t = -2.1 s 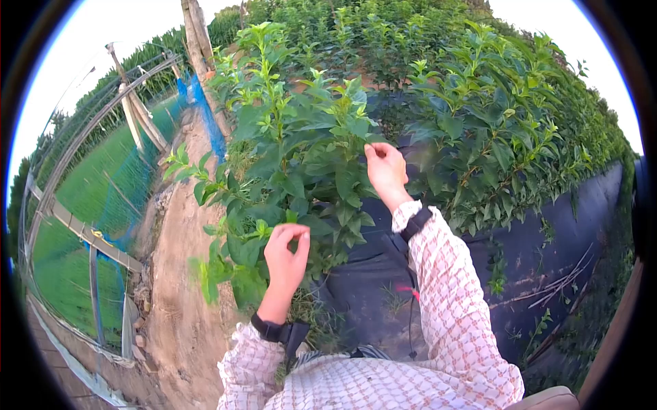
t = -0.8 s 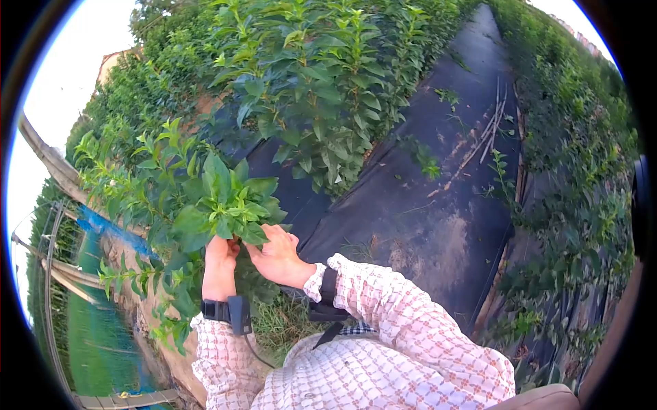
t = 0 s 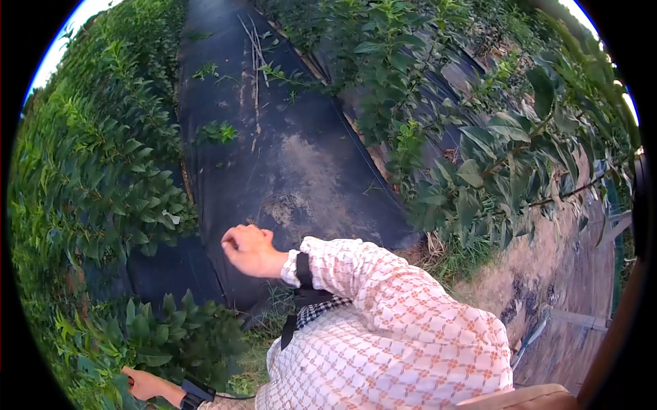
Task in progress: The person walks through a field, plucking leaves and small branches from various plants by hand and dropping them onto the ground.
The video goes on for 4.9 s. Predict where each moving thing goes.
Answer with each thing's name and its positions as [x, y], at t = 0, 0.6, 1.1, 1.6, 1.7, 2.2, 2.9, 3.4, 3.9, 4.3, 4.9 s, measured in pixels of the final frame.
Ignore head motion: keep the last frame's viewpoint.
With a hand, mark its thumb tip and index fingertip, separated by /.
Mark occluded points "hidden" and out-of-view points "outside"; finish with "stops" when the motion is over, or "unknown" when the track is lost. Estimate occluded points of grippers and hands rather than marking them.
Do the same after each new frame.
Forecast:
small light-green shoot: [409, 143] [409, 143] [409, 143] [398, 158] [393, 162] [394, 172] [395, 168] [399, 167] [410, 153] [403, 158] [406, 150]
left hand: [118, 365]/[127, 373] [91, 367]/[82, 375] [204, 183]/[204, 176] [349, 109]/[352, 106] [366, 115]/[368, 112] [391, 147]/[393, 145] [394, 150]/[392, 150] [391, 156]/[391, 157] [406, 142]/[408, 140] [417, 114]/[429, 97] [399, 153]/[397, 153]
right hand: [229, 248]/[229, 246] [353, 202]/[353, 203] [402, 125]/[412, 131] [404, 136]/[407, 141] [399, 142]/[402, 148] [398, 160]/[399, 164] [398, 161]/[399, 166] [395, 165]/[396, 170] [404, 158]/[405, 161] [399, 166]/[400, 166] [398, 166]/[400, 167]

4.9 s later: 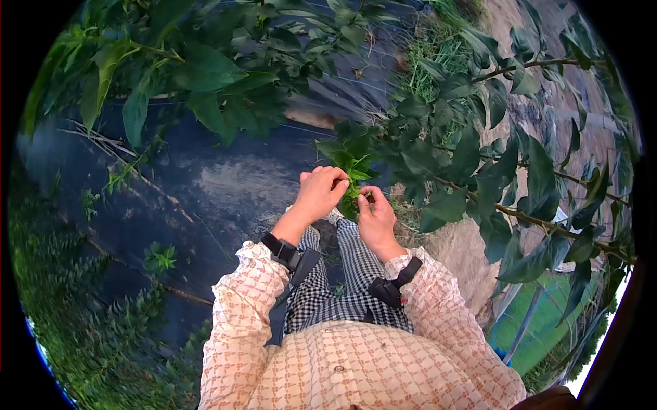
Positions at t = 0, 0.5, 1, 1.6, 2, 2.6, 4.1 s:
small light-green shoot: [353, 174] [354, 188] [316, 184] [378, 342] [378, 342] hidden hidden
left hand: [346, 184]/[343, 181] [340, 145]/[292, 93] [251, 270]/[244, 254] [63, 283]/[54, 282] unknown
right hand: [360, 198]/[361, 194] [363, 191]/[363, 189] [335, 184]/[339, 172] [254, 173]/[252, 163] [379, 170]/[374, 162] [292, 179]/[286, 172] [429, 398]/[425, 393]

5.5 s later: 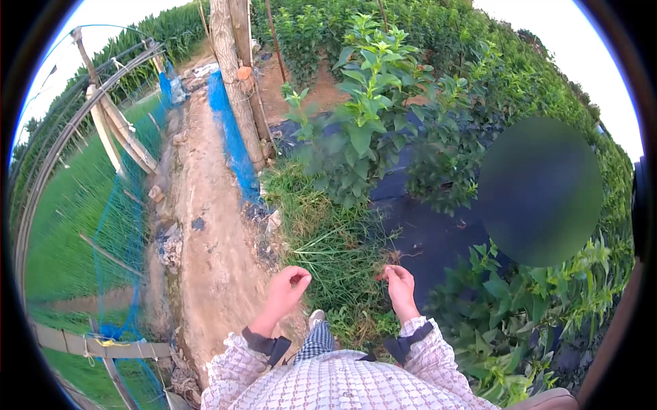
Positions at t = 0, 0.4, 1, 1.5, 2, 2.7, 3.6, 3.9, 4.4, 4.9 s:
slender leafy branch: [297, 105] [297, 105] [297, 105] [301, 98] [323, 118] [334, 147] [326, 165] [321, 162] [321, 162] [311, 136]
left hand: [308, 279]/[306, 276] [293, 196]/[294, 194] [295, 152]/[294, 150] [304, 124]/[302, 120] [310, 150]/[312, 143] [316, 164]/[316, 162] [322, 172]/[320, 173] [318, 166]/[316, 165] [313, 167]/[310, 175] [312, 157]/[314, 146]
right hand: [386, 267]/[383, 267] [383, 239]/[380, 239] [381, 193]/[379, 196] [315, 128]/[320, 130] [334, 135]/[339, 139] [346, 170]/[348, 174] [330, 181]/[334, 184] [322, 176]/[327, 179] [322, 172]/[325, 174] [308, 146]/[314, 146]

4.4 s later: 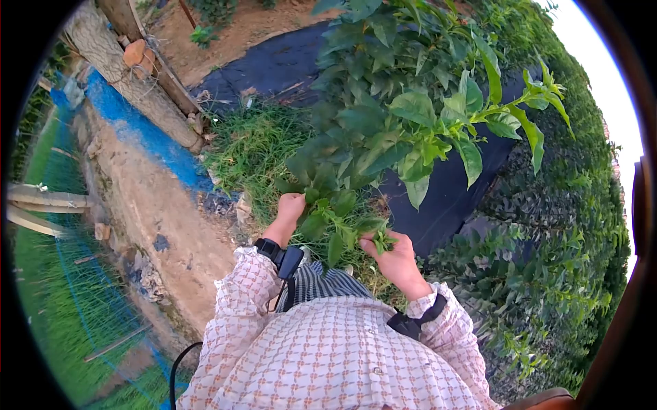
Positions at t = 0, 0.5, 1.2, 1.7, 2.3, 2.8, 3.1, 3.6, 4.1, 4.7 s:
slender leafy branch: [354, 225] [343, 209] [257, 207] [279, 201] [267, 112] hidden hidden hidden hidden hidden
left hand: [312, 192]/[310, 204] [331, 212]/[330, 195] [271, 214]/[266, 204] [290, 210]/[284, 202] [313, 211]/[312, 207] [453, 180]/[453, 173] [502, 119]/[501, 116] [503, 85]/[503, 82] [483, 53]/[484, 51] [468, 32]/[473, 27]
right hand: [362, 244]/[363, 238] [341, 228]/[345, 216] [298, 191]/[300, 189] [316, 194]/[318, 195] [417, 212]/[416, 207] [481, 159]/[477, 156] [500, 144]/[495, 141] [504, 119]/[500, 116] [482, 44]/[472, 44] [474, 55]/[467, 56]

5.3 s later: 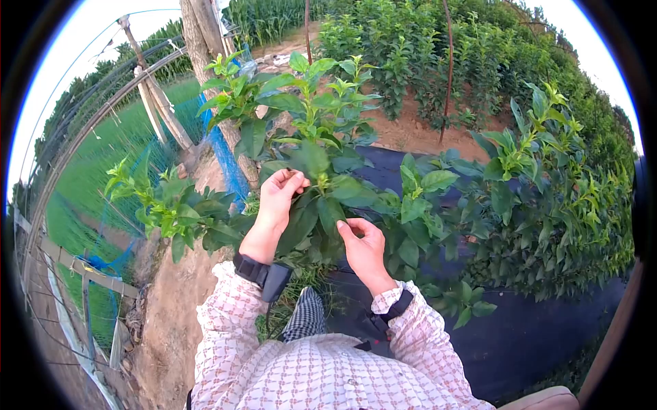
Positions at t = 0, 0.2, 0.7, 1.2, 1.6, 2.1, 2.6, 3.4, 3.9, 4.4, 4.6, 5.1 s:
dry brown leaf: [298, 182] [272, 168] hidden hidden hidden hidden hidden hidden hidden hidden hidden hidden
leafy branch with withered leaves: [236, 90] [236, 90] [236, 90] [236, 90] [236, 90] [236, 90] [236, 90] [238, 138] [279, 167] [348, 185] [364, 205] [374, 199]
curled brown leaf: hidden hidden hidden hidden hidden hidden hidden hidden hidden [248, 187] [248, 187] [291, 198]
left hand: [300, 174]/[301, 174] [284, 171]/[281, 167] [331, 180]/[337, 171] [337, 181]/[334, 181] [336, 173]/[330, 165] [306, 154]/[302, 151] [236, 114]/[214, 96] [257, 200]/[255, 190] [297, 243]/[298, 232] [278, 264]/[281, 255] [255, 210]/[251, 203] [293, 205]/[287, 201]
right hand: [340, 223]/[343, 223] [347, 218]/[350, 218] [354, 221]/[356, 222] [359, 222]/[359, 223] [366, 220]/[366, 221] [371, 219]/[370, 221] [369, 217]/[369, 219] [379, 216]/[379, 218] [297, 221]/[308, 212] [334, 230]/[337, 229] [344, 242]/[349, 238] [358, 236]/[360, 231]

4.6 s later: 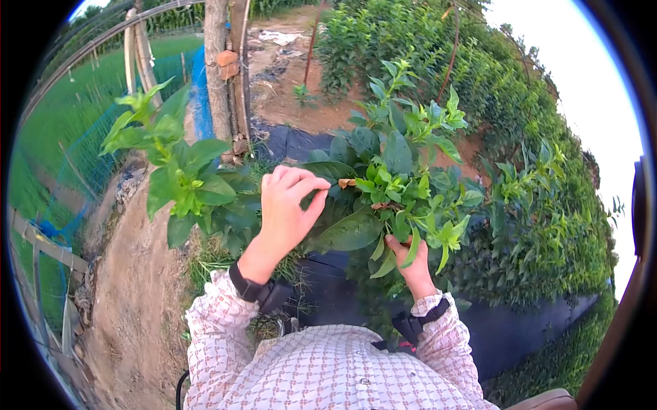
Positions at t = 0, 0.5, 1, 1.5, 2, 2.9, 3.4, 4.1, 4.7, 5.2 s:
leafy branch with withered leaves: [413, 205] [422, 202] [416, 188] [424, 193] [425, 196] [425, 187] [426, 177] [396, 126] [395, 122] [394, 113]
left hand: [323, 195]/[325, 186] [347, 194]/[348, 189] [349, 177]/[352, 170] [336, 143]/[333, 141] [365, 191]/[364, 184] [384, 183]/[388, 176] [374, 180]/[374, 175] [360, 158]/[361, 141] [366, 142]/[364, 134] [365, 132]/[360, 119]
right hand: [387, 237]/[388, 233] [399, 233]/[399, 227] [392, 223]/[392, 226] [403, 225]/[401, 226] [404, 227]/[403, 225] [390, 216]/[388, 220] [400, 207]/[397, 211] [372, 183]/[368, 185] [377, 178]/[373, 182] [364, 175]/[360, 180]

